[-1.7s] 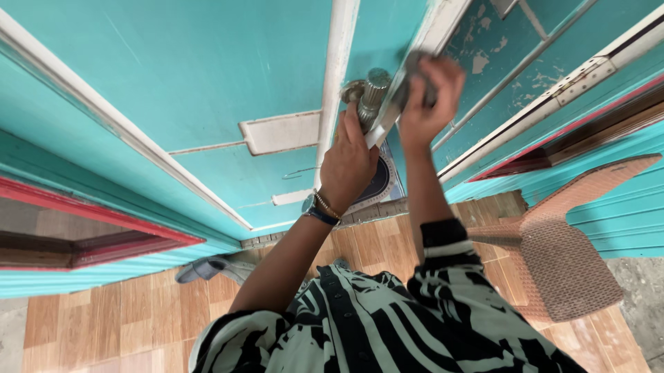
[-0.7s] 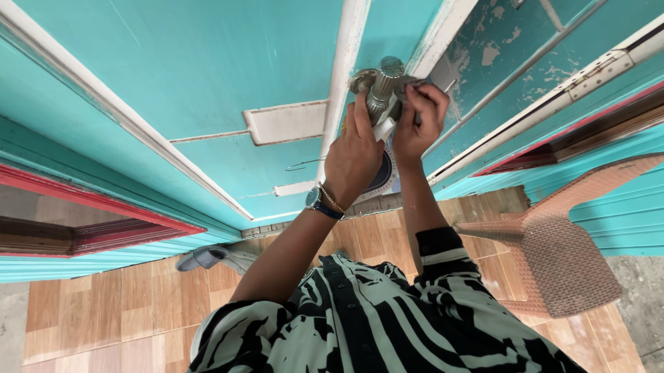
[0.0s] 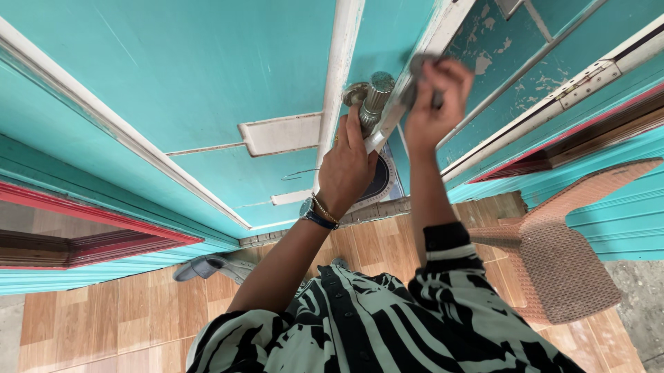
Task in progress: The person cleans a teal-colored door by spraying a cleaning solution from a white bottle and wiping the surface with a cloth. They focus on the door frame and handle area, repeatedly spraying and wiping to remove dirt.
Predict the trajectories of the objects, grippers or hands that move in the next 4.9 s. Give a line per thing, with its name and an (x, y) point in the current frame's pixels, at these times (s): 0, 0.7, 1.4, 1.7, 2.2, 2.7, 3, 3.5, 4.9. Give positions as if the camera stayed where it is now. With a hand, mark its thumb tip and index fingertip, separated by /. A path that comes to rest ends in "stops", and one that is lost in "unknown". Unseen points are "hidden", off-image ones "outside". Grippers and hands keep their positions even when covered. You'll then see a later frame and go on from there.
grey cleaning cloth: (419, 77) (433, 66) (408, 103) (434, 61) (432, 67) (428, 72) (403, 108) (410, 100) (414, 100)
right hand: (421, 75)/(425, 67) (430, 74)/(436, 63) (409, 105)/(415, 93) (435, 63)/(445, 49) (436, 63)/(448, 48) (432, 69)/(444, 53) (410, 107)/(416, 92) (416, 97)/(421, 86) (417, 99)/(420, 93)

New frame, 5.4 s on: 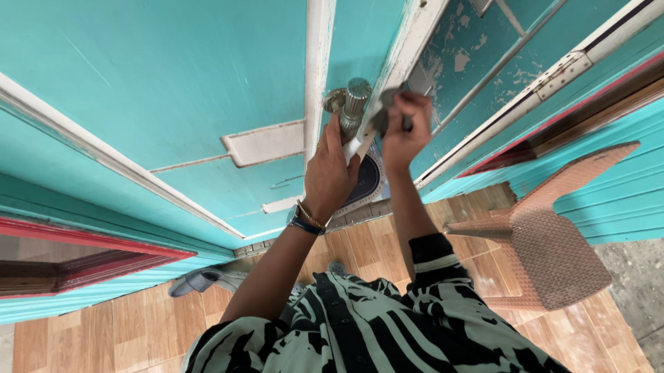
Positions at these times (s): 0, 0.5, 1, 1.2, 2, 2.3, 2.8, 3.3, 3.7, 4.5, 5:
grey cleaning cloth: (387, 109) (381, 119) (377, 121) (393, 81) (376, 134) (392, 88) (394, 98) (397, 99) (385, 120) (388, 109) (388, 98)
left hand: (357, 153)/(332, 107) (357, 155)/(334, 111) (356, 154)/(336, 111) (356, 155)/(338, 112) stops
right hand: (392, 104)/(395, 99) (387, 113)/(388, 110) (384, 121)/(379, 114) (398, 91)/(399, 80) (369, 129)/(372, 115) (387, 102)/(388, 87) (385, 107)/(383, 95) (384, 109)/(382, 94) (371, 125)/(371, 111) (394, 114)/(384, 100) (394, 104)/(385, 90)

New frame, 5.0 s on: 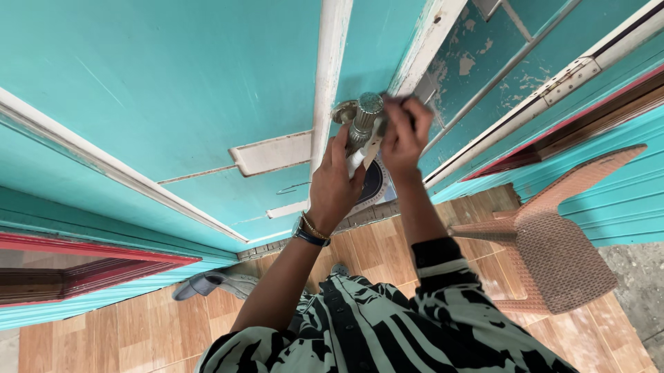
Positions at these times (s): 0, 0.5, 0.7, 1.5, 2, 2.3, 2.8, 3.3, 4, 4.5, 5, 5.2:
grey cleaning cloth: (390, 109) (390, 106) (373, 142) (385, 119) (386, 117) (370, 149) (367, 148) (370, 144) (370, 149) (370, 151) (371, 150) (376, 138)
small white spray bottle: (355, 161) (354, 161) (353, 160) (351, 161) (345, 163) (343, 163) (342, 165) (344, 167) (348, 170) stops
left hand: (361, 165)/(345, 124) (360, 164)/(343, 123) (359, 163)/(342, 124) (360, 163)/(341, 123) (356, 161)/(341, 123) (357, 160)/(328, 126) (350, 164)/(332, 144) (353, 169)/(336, 144) (357, 171)/(340, 148) (356, 174)/(339, 148) stops
right hand: (396, 115)/(387, 102) (397, 118)/(385, 103) (382, 138)/(372, 128) (386, 124)/(379, 118) (386, 122)/(377, 118) (371, 147)/(362, 140) (368, 147)/(359, 138) (373, 145)/(361, 134) (372, 155)/(360, 141) (370, 155)/(360, 142) (372, 155)/(360, 141) (378, 144)/(367, 132)

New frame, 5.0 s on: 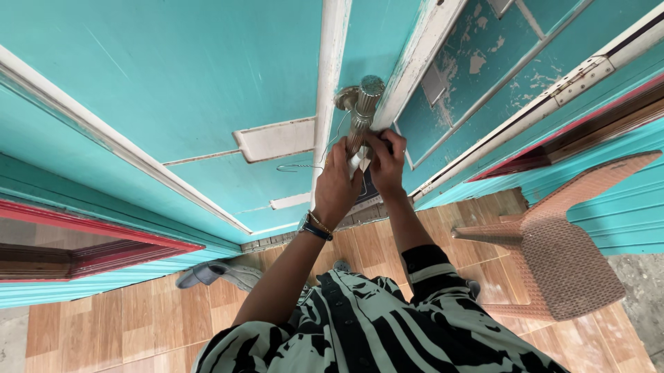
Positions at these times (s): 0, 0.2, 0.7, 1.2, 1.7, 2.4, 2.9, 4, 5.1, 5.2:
grey cleaning cloth: (378, 142) (383, 129) (383, 131) (381, 138) (380, 132) (374, 111) (363, 123) (363, 133) (370, 138) (368, 136)
teal door with metal handle: (258, 97) (258, 97) (260, 96) (258, 96) (260, 93) (253, 101) (275, 148) (267, 129) stops
left hand: (358, 167)/(345, 136) (358, 168)/(344, 135) (358, 168)/(345, 137) (357, 168)/(344, 137) (358, 165)/(344, 135) (358, 160)/(340, 134) (349, 166)/(326, 150) (352, 158)/(332, 144) (346, 160)/(332, 148) (348, 159)/(337, 147)
right hand: (379, 147)/(367, 132) (385, 135)/(375, 123) (386, 140)/(375, 124) (379, 146)/(368, 132) (383, 140)/(372, 126) (380, 115)/(372, 109) (368, 126)/(365, 124) (372, 130)/(362, 132) (377, 136)/(368, 137) (377, 135)/(368, 136)

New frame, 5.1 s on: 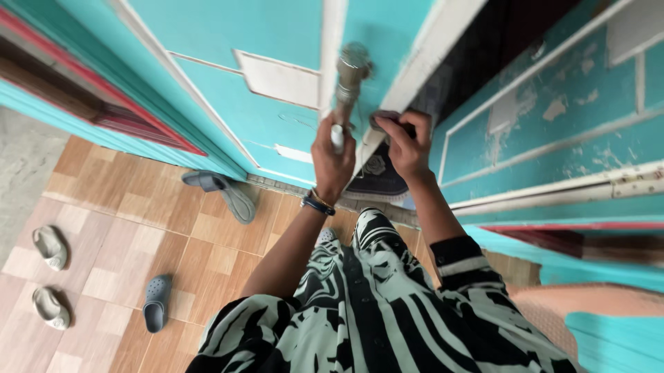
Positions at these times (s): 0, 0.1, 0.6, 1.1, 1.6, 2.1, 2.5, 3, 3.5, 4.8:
grey cleaning cloth: (384, 120) (383, 117) (376, 127) (382, 118) (388, 108) (386, 107) (387, 107) (391, 108) (389, 113) (383, 128)
right hand: (394, 122)/(381, 117) (394, 121)/(382, 116) (380, 130)/(369, 124) (387, 123)/(379, 115) (391, 112)/(384, 106) (393, 112)/(384, 104) (392, 111)/(383, 103) (398, 111)/(387, 105) (397, 118)/(385, 110) (393, 135)/(380, 126)

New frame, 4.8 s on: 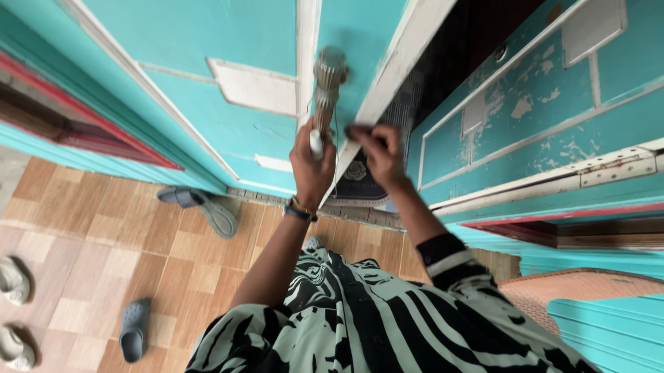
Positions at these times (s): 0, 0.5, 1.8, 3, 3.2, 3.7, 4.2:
grey cleaning cloth: (358, 133) (366, 125) (358, 132) (359, 136) (381, 106) (376, 112) (378, 121)
teal door with metal handle: (243, 62) (251, 69) (246, 39) stops
left hand: (328, 140)/(320, 118) (330, 141)/(321, 116) (321, 137)/(316, 109) stops
right hand: (368, 140)/(355, 130) (371, 126)/(364, 121) (363, 135)/(365, 134) (363, 135)/(364, 134) (383, 110)/(386, 110) (380, 115)/(382, 112) (380, 118)/(389, 113)

